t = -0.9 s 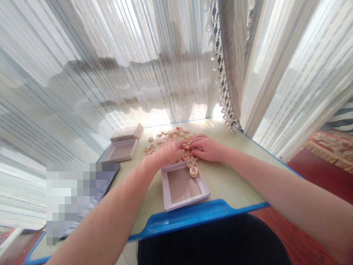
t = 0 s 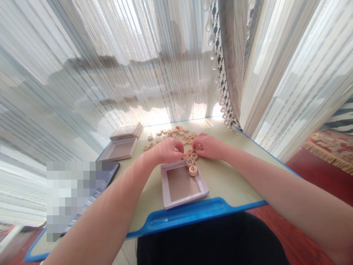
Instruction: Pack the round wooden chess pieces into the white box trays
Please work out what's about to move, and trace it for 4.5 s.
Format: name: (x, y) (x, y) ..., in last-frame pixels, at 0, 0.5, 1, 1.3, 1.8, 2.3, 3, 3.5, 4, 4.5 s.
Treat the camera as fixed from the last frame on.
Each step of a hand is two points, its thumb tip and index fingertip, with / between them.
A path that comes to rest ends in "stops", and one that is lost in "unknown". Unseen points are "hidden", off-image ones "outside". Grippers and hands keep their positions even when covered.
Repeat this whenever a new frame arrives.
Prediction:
white box tray: (184, 183) (185, 183) (178, 176) (178, 174) (181, 171) stops
round wooden chess piece: (197, 147) (198, 146) (193, 146) (182, 175) (187, 171) (192, 169) stops
left hand: (179, 155)/(183, 155) (175, 163)/(176, 163) (172, 158)/(173, 159) (173, 155)/(173, 157) (174, 154)/(175, 156) stops
right hand: (197, 150)/(194, 151) (195, 149)/(192, 147) (192, 150)/(189, 146) (183, 178)/(180, 180) (187, 174)/(184, 178) (192, 171)/(192, 174) (192, 173)/(191, 174) (193, 171)/(190, 174) (192, 160)/(189, 162) (206, 147)/(201, 147)

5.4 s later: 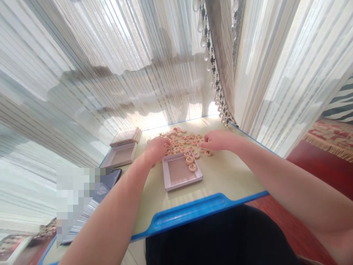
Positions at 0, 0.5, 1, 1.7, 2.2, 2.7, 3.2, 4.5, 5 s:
round wooden chess piece: hidden (203, 150) (195, 153) (192, 165) (192, 165) (192, 165) (192, 166) (193, 168) hidden
round wooden chess piece: hidden hidden hidden hidden hidden hidden hidden (187, 149) (181, 164)
left hand: (163, 148)/(170, 146) (163, 147)/(172, 145) (181, 150)/(182, 150) (177, 149)/(176, 153) (177, 149)/(175, 154) (177, 149)/(176, 154) (177, 150)/(176, 154) (170, 159)/(173, 156) (163, 158)/(167, 159)
right hand: (202, 145)/(208, 146) (205, 152)/(201, 149) (199, 155)/(195, 153) (195, 169)/(194, 165) (195, 169)/(193, 166) (195, 169)/(194, 165) (192, 167)/(193, 163) (187, 149)/(183, 150) (179, 168)/(178, 166)

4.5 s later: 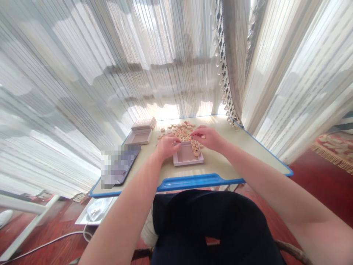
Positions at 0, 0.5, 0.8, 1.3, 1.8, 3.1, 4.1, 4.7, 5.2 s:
round wooden chess piece: (194, 136) (187, 147) (187, 150) (193, 155) (195, 156) (197, 156) stops
left hand: (179, 143)/(181, 141) (173, 142)/(176, 144) (174, 143)/(177, 144) (174, 143)/(178, 144) (173, 142)/(177, 144) (177, 141)/(177, 144) (176, 140)/(178, 144) (174, 133)/(178, 132) (166, 131)/(174, 129)
right hand: (194, 136)/(191, 137) (186, 151)/(185, 149) (188, 146)/(185, 145) (191, 155)/(190, 157) (195, 156)/(191, 159) (196, 156)/(195, 160) (200, 150)/(196, 151) (203, 132)/(199, 129) (204, 132)/(202, 132)

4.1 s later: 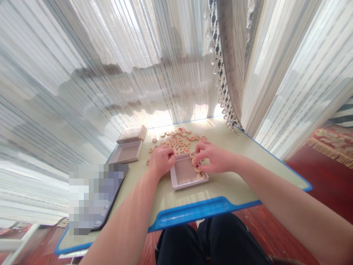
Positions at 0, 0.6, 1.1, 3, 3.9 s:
left hand: (171, 156)/(174, 159) (168, 148)/(173, 144) (158, 145)/(168, 141) (165, 143)/(166, 147) (156, 148)/(160, 142)
right hand: (201, 167)/(197, 169) (202, 143)/(196, 139) (203, 141)/(200, 142) (210, 143)/(206, 143) (201, 144)/(196, 139)

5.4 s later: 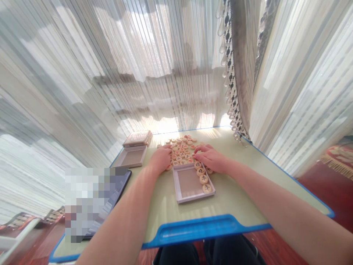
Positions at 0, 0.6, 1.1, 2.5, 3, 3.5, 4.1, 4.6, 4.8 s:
left hand: (168, 157)/(174, 155) (178, 152)/(180, 154) (179, 152)/(180, 157) (155, 160)/(161, 150) (162, 154)/(165, 153) (161, 159)/(163, 160) (168, 157)/(172, 155) (160, 159)/(164, 154) (161, 159)/(164, 155)
right hand: (196, 156)/(193, 163) (199, 150)/(195, 155) (204, 145)/(201, 148) (209, 151)/(208, 151) stops

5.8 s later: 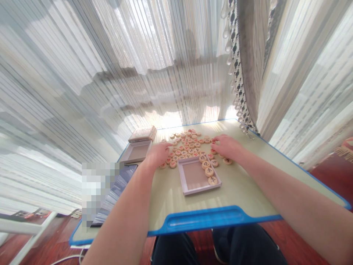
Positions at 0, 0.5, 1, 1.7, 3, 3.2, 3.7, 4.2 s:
white box tray: (199, 175) (199, 175) (199, 175) (199, 175) (188, 174) stops
round wooden chess piece: hidden (174, 150) (173, 147) (195, 149) (200, 177) (200, 178) stops
left hand: (167, 149)/(172, 146) (175, 150)/(177, 148) (175, 150)/(177, 146) (195, 151)/(194, 146) (176, 159)/(176, 160) (176, 159)/(176, 160) (175, 158)/(176, 157) (161, 143)/(165, 141)
right hand: (212, 144)/(213, 142) (212, 144)/(213, 142) (212, 144)/(213, 142) (198, 156)/(194, 149) (202, 181)/(200, 175) (203, 183)/(202, 177) (204, 183)/(204, 176) (201, 168)/(205, 168)

